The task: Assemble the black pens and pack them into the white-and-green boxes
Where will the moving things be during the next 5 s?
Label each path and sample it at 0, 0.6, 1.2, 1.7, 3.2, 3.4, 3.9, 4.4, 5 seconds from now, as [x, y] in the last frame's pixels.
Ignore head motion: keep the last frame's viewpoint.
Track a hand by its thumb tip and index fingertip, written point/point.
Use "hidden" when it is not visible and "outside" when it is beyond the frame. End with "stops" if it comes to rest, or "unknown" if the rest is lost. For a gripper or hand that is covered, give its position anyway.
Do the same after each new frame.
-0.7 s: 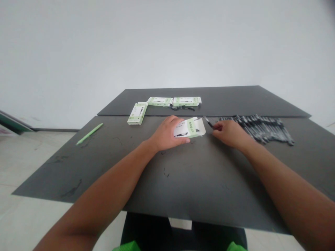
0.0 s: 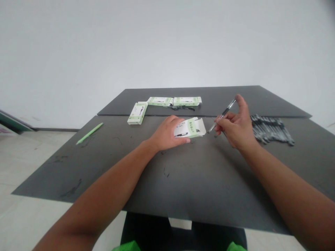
black pen with clear barrel: [223, 115] [214, 117] [200, 123] [200, 127] hidden hidden hidden hidden hidden
black pen with clear barrel: hidden hidden hidden hidden [221, 128] [219, 127] [217, 129] [219, 130] [222, 117]
right hand: [214, 121]/[233, 97] [219, 114]/[232, 102] [210, 119]/[211, 116] [207, 123]/[205, 126] [221, 129]/[222, 132] [220, 129]/[220, 131] [218, 131]/[216, 130] [218, 127]/[215, 127] [221, 116]/[227, 113]

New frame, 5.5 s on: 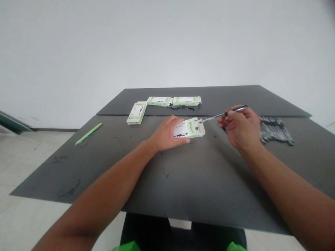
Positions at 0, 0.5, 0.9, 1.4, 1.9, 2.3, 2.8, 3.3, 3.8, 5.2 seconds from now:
black pen with clear barrel: [224, 114] [210, 120] [204, 123] [200, 124] [200, 126] [201, 128] hidden hidden hidden hidden
black pen with clear barrel: hidden hidden hidden hidden hidden hidden [228, 133] [223, 128] [218, 130] [222, 114]
right hand: [226, 113]/[232, 112] [214, 118]/[214, 118] [216, 117]/[208, 121] [206, 124]/[204, 123] [205, 127]/[201, 127] [204, 129]/[200, 131] [225, 122]/[223, 121] [223, 130]/[225, 133] [222, 132]/[218, 131] [222, 114]/[232, 107]

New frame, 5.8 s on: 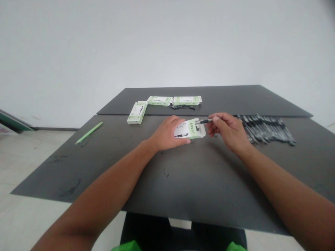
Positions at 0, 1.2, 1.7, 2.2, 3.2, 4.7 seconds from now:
black pen with clear barrel: hidden hidden [227, 130] [225, 126] [214, 126] [206, 120]
right hand: [212, 117]/[209, 119] [205, 127]/[199, 126] [236, 110]/[232, 108] [225, 128]/[226, 133] [212, 129]/[212, 128] [211, 119]/[210, 117]

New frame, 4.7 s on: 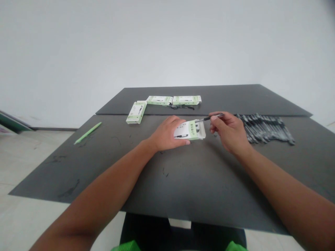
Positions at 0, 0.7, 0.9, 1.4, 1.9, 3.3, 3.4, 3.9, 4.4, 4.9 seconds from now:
black pen with clear barrel: [206, 119] [200, 122] [200, 123] [199, 125] hidden hidden hidden hidden hidden hidden
black pen with clear barrel: hidden hidden hidden hidden hidden [216, 127] [216, 127] [216, 129] [219, 123] [219, 117]
black pen with clear barrel: hidden hidden hidden hidden hidden [214, 128] [214, 128] [214, 131] [216, 137] [216, 137]
right hand: [210, 118]/[209, 116] [204, 123]/[202, 123] [203, 123]/[203, 123] [202, 126]/[198, 127] [218, 121]/[216, 121] [217, 131]/[219, 133] [217, 131]/[219, 134] [217, 133]/[216, 130] [216, 123]/[217, 114] [218, 115]/[235, 101]

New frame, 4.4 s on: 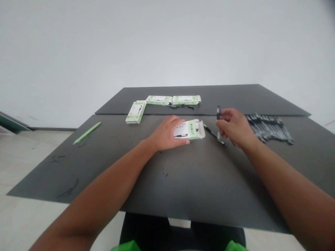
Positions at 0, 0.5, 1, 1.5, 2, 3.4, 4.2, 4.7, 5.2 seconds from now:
black pen with clear barrel: [218, 123] [219, 116] [210, 121] [200, 126] hidden hidden hidden hidden hidden
black pen with clear barrel: [215, 136] [215, 136] [215, 136] hidden hidden [213, 129] [217, 120] [215, 117] [200, 124]
right hand: [215, 122]/[217, 114] [218, 114]/[234, 101] [213, 115]/[223, 108] [204, 125]/[203, 124] [201, 129]/[200, 131] [210, 130]/[210, 109] [215, 117]/[231, 103] [213, 116]/[231, 105] [208, 120]/[209, 120]

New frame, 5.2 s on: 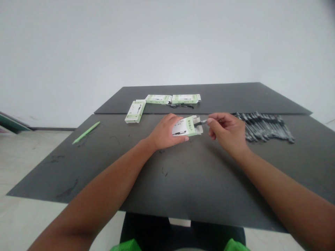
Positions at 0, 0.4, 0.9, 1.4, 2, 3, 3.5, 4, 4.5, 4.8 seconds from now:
black pen with clear barrel: hidden hidden hidden [223, 126] [219, 130] [219, 116] [213, 117] [210, 117] [199, 122] [198, 123]
right hand: [207, 119]/[208, 119] [206, 122]/[208, 123] [216, 122]/[213, 117] [223, 126]/[222, 126] [217, 125]/[215, 111] [224, 110]/[235, 104] [218, 112]/[229, 107] [213, 114]/[221, 111] [207, 121]/[205, 119] [205, 123]/[204, 122]

